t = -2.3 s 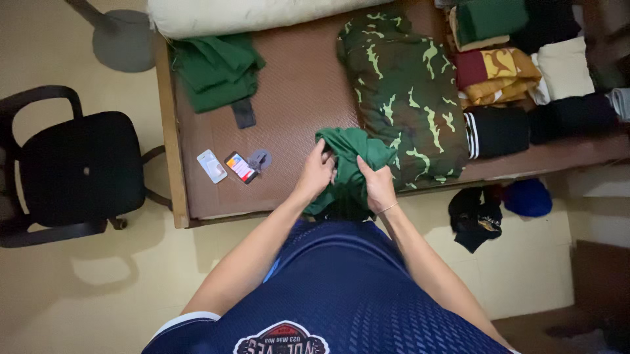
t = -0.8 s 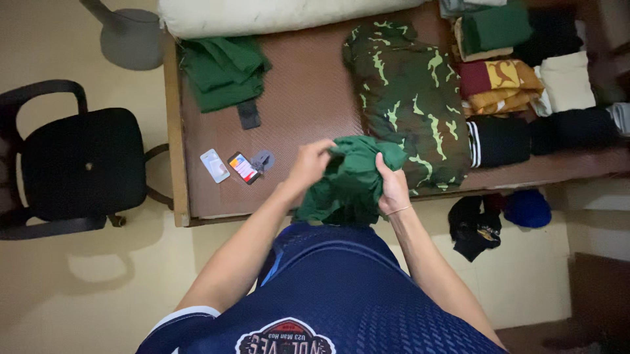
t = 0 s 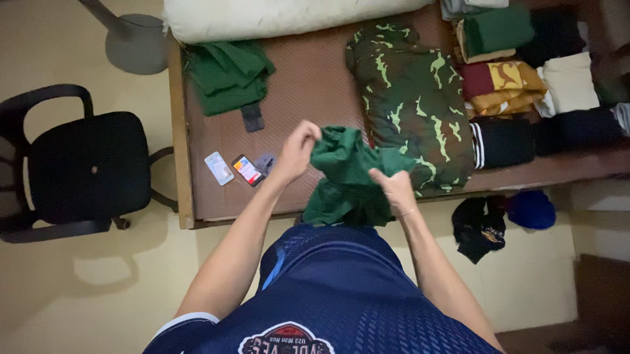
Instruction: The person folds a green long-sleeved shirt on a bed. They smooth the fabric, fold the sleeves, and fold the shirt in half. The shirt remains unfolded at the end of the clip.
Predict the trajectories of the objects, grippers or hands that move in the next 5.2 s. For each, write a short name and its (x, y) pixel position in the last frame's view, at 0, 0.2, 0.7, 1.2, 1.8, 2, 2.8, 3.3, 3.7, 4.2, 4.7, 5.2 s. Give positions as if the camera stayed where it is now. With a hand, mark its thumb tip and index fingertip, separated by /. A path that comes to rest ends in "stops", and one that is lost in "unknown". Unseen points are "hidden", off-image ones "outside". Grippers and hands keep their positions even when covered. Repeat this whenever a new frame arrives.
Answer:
green long-sleeved shirt: (352, 175) (350, 182) (353, 187) (354, 190) (353, 190) (355, 186) (357, 179) (359, 178) (364, 192) (354, 190) (346, 187) (356, 197)
left hand: (316, 137)/(319, 135) (340, 163)/(337, 147) (337, 191)/(338, 184) (354, 181)/(348, 178) (339, 167)/(333, 183) (311, 155)/(324, 163) (299, 154)/(288, 153) (292, 148)/(279, 138) (309, 208)/(315, 189) (299, 195)/(301, 190) (267, 178)/(258, 176) (348, 189)/(339, 176)
right hand: (371, 172)/(381, 184) (356, 174)/(358, 166) (356, 173)/(358, 166) (356, 173)/(358, 170) (360, 170)/(362, 166) (384, 165)/(384, 164) (397, 162)/(399, 160) (404, 162)/(404, 158) (405, 163)/(405, 160) (390, 168)/(389, 160) (384, 173)/(390, 182) (330, 225)/(342, 209)

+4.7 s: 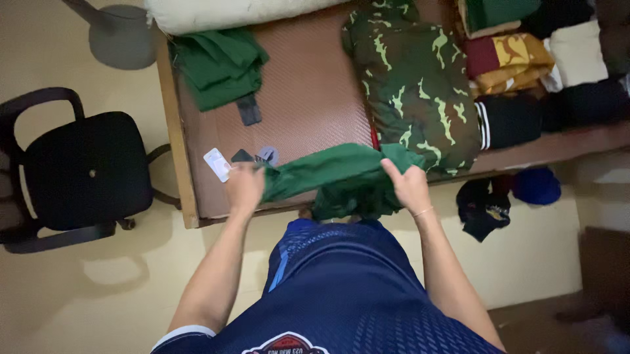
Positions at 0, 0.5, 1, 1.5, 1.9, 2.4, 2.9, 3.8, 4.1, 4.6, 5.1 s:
green long-sleeved shirt: (346, 179) (357, 189) (370, 178) (371, 181) (346, 187) (355, 200) (372, 194) (371, 183) (369, 179) (381, 171) (374, 176)
left hand: (264, 171)/(255, 170) (348, 181)/(339, 168) (347, 166)/(362, 155) (335, 179)/(339, 168) (294, 180)/(288, 173) (273, 185)/(265, 189) (296, 193)/(286, 181) (263, 178)/(252, 169) (264, 171)/(252, 152) (289, 175)/(279, 161) (276, 167)/(268, 164)
right hand: (385, 164)/(392, 172) (331, 219)/(343, 202) (373, 170)/(369, 152) (377, 182)/(378, 169) (370, 177)/(379, 169) (418, 224)/(422, 199) (433, 135)/(435, 131) (457, 126)/(458, 115) (451, 102)/(459, 86) (465, 83)/(472, 51) (451, 125)/(442, 110)

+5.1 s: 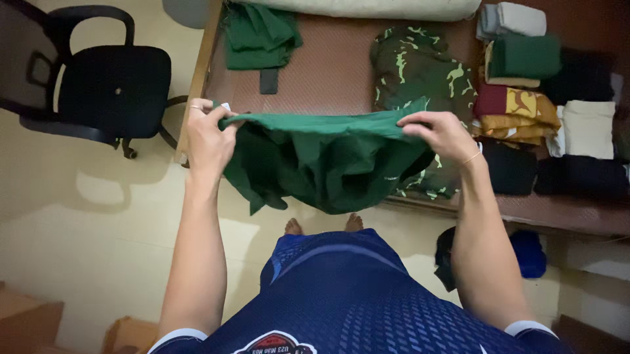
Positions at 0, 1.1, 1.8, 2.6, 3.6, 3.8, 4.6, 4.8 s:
green long-sleeved shirt: (325, 157) (348, 182) (400, 178) (389, 201) (473, 130) (457, 126) (431, 127) (428, 128)
left hand: (239, 120)/(232, 114) (274, 160)/(272, 161) (367, 166)/(365, 158) (345, 176)/(353, 154) (441, 86)/(452, 68) (448, 67)/(440, 37) (434, 130)/(430, 117) (426, 122)/(424, 111)
right hand: (404, 134)/(402, 120) (445, 152)/(456, 153) (440, 178)/(446, 178) (457, 216)/(460, 197) (562, 111)/(577, 101) (525, 93)/(546, 88) (458, 129)/(477, 124) (467, 129)/(478, 131)

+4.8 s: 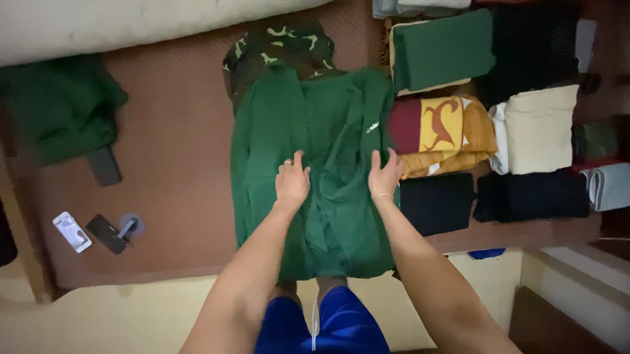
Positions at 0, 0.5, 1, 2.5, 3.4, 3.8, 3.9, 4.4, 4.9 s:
green long-sleeved shirt: (315, 175) (315, 185) (306, 198) outside outside outside outside (252, 351) (249, 348)
left hand: (309, 170)/(302, 152) (307, 145)/(306, 129) (301, 134)/(297, 125) outside outside/(224, 351) (229, 349)/(216, 345) (229, 347)/(215, 341) (236, 336)/(238, 317) (237, 330)/(236, 321)
right hand: (372, 154)/(391, 148) (377, 139)/(377, 130) (379, 142)/(388, 139) outside/(251, 353) outside outside outside (248, 349)/(243, 336) (242, 346)/(244, 330)

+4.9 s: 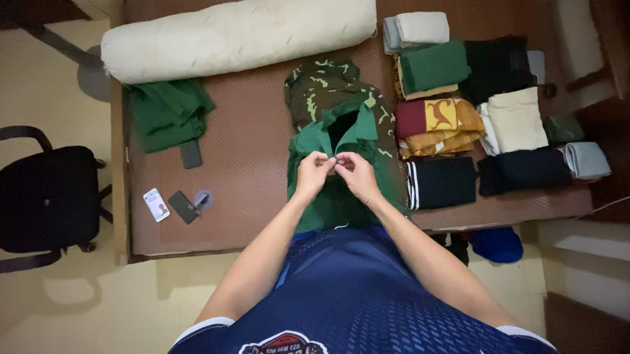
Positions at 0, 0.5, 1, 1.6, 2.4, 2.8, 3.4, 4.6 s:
left hand: (333, 159)/(330, 160) (333, 163)/(330, 167) (331, 160)/(319, 151) (320, 159)/(323, 157) (338, 163)/(336, 166) (336, 162)/(333, 168) (337, 165)/(335, 170) (336, 160)/(338, 155)
right hand: (337, 166)/(338, 158) (342, 163)/(341, 160) (340, 164)/(338, 160) (356, 156)/(355, 150) (348, 161)/(348, 157) (346, 163)/(347, 160) (346, 166)/(347, 163) (343, 170)/(349, 160)

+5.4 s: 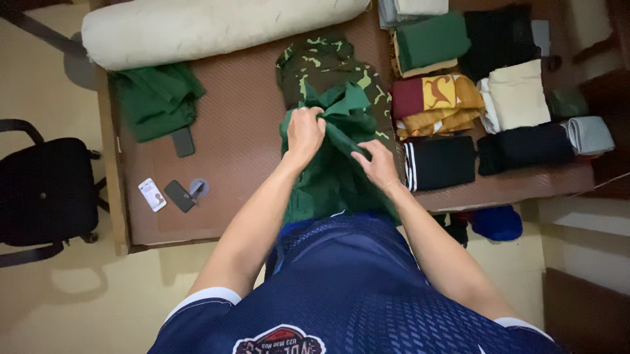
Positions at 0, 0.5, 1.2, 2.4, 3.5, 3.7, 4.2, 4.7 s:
left hand: (320, 119)/(321, 110) (330, 127)/(331, 126) (331, 140)/(335, 134) (342, 159)/(338, 161) (340, 160)/(338, 143) (340, 164)/(330, 146) (337, 185)/(332, 180) (336, 176)/(336, 172)
right hand: (356, 154)/(360, 146) (350, 160)/(348, 150) (330, 162)/(333, 144) (343, 168)/(343, 162) (346, 174)/(348, 167) (351, 168)/(354, 159) (373, 176)/(374, 176) (355, 173)/(356, 171)

